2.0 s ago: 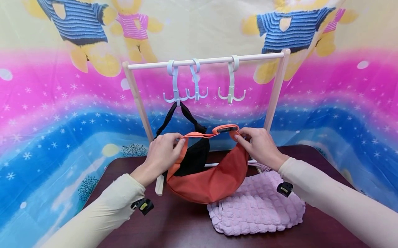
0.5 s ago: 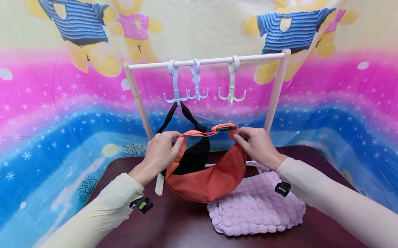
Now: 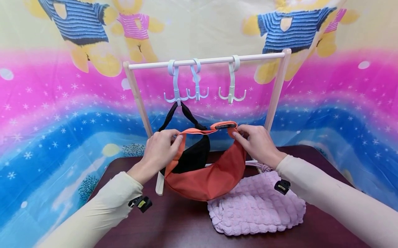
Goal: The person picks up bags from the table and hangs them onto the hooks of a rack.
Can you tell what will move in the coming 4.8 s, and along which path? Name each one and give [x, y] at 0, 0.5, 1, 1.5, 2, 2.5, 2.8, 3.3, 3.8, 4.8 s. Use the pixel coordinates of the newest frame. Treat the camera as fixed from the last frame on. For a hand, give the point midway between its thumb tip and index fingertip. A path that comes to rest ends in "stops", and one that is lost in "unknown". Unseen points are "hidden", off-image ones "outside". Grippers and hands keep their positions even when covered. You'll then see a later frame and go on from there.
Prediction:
orange sling bag: [206, 180] [205, 179] [204, 178] [204, 176] [203, 175] [202, 173] [200, 172] [199, 170] [198, 168] [196, 159]
left hand: [185, 135] [184, 133] [183, 131] [182, 129] [181, 127] [180, 123] [180, 121] [179, 116] [177, 110] [177, 97]
right hand: [235, 134] [234, 132] [233, 130] [231, 128] [231, 125] [230, 123] [230, 122] [230, 119] [227, 115] [227, 105]

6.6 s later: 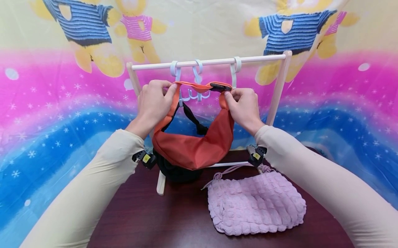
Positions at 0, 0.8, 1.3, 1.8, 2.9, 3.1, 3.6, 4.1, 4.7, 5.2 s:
orange sling bag: [195, 147] [196, 148] [196, 153] [196, 158] [199, 162] stops
left hand: [178, 83] [180, 89] [183, 95] [188, 102] [193, 108] [192, 110] [192, 113] [193, 116] [191, 120] [190, 122]
right hand: [227, 93] [227, 98] [227, 103] [227, 111] [220, 121] [219, 122] [218, 124] [217, 125] [216, 128] [217, 129]

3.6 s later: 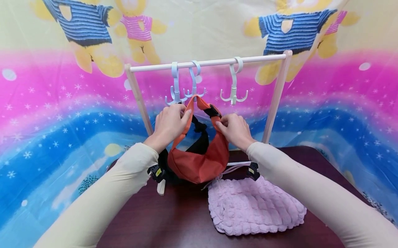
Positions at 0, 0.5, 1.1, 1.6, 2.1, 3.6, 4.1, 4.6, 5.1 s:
left hand: [192, 113] [193, 116] [191, 120] [190, 122] [188, 125] [185, 134] [185, 135] [182, 138] [178, 142]
right hand: [218, 123] [217, 125] [217, 128] [217, 129] [218, 130] [221, 134] [222, 136] [221, 139] [223, 144]

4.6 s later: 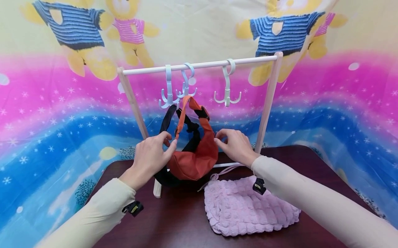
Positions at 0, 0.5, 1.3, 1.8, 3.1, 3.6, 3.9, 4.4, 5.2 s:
left hand: [177, 140] [172, 144] [171, 153] [174, 159] [192, 178] [200, 180] [203, 181] [207, 181] [213, 179]
right hand: [216, 140] [218, 145] [222, 157] [224, 161] [237, 172] [241, 173] [244, 172] [247, 172] [254, 170]

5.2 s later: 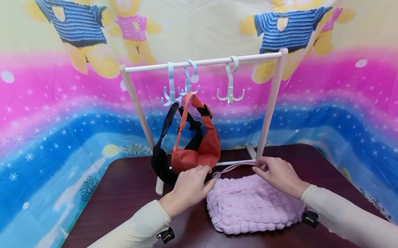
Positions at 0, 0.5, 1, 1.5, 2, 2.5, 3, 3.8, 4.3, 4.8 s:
left hand: [215, 177] [217, 179] [221, 181] [224, 181] [224, 180] [224, 179] [226, 180] [222, 179] stops
right hand: [257, 169] [258, 169] [258, 168] [259, 166] [261, 165] [263, 167] [266, 166] [268, 168] [268, 169] [268, 172]

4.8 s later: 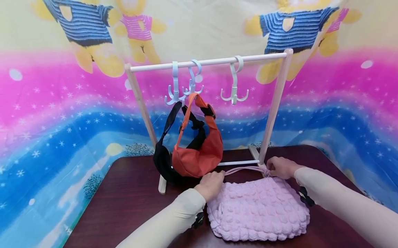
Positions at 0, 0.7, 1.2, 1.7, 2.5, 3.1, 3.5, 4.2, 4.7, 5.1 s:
pink quilted handbag: [257, 209] [258, 220] [256, 223] [255, 227] [256, 228] [256, 229] [256, 228] [256, 226] [256, 223] [255, 222]
left hand: [224, 179] [220, 188] [218, 192] [217, 193] [217, 197] [218, 197] [218, 196] [218, 195] [218, 191] [218, 188]
right hand: [271, 173] [271, 187] [269, 192] [268, 194] [271, 195] [271, 196] [271, 196] [269, 193] [271, 189] [272, 188]

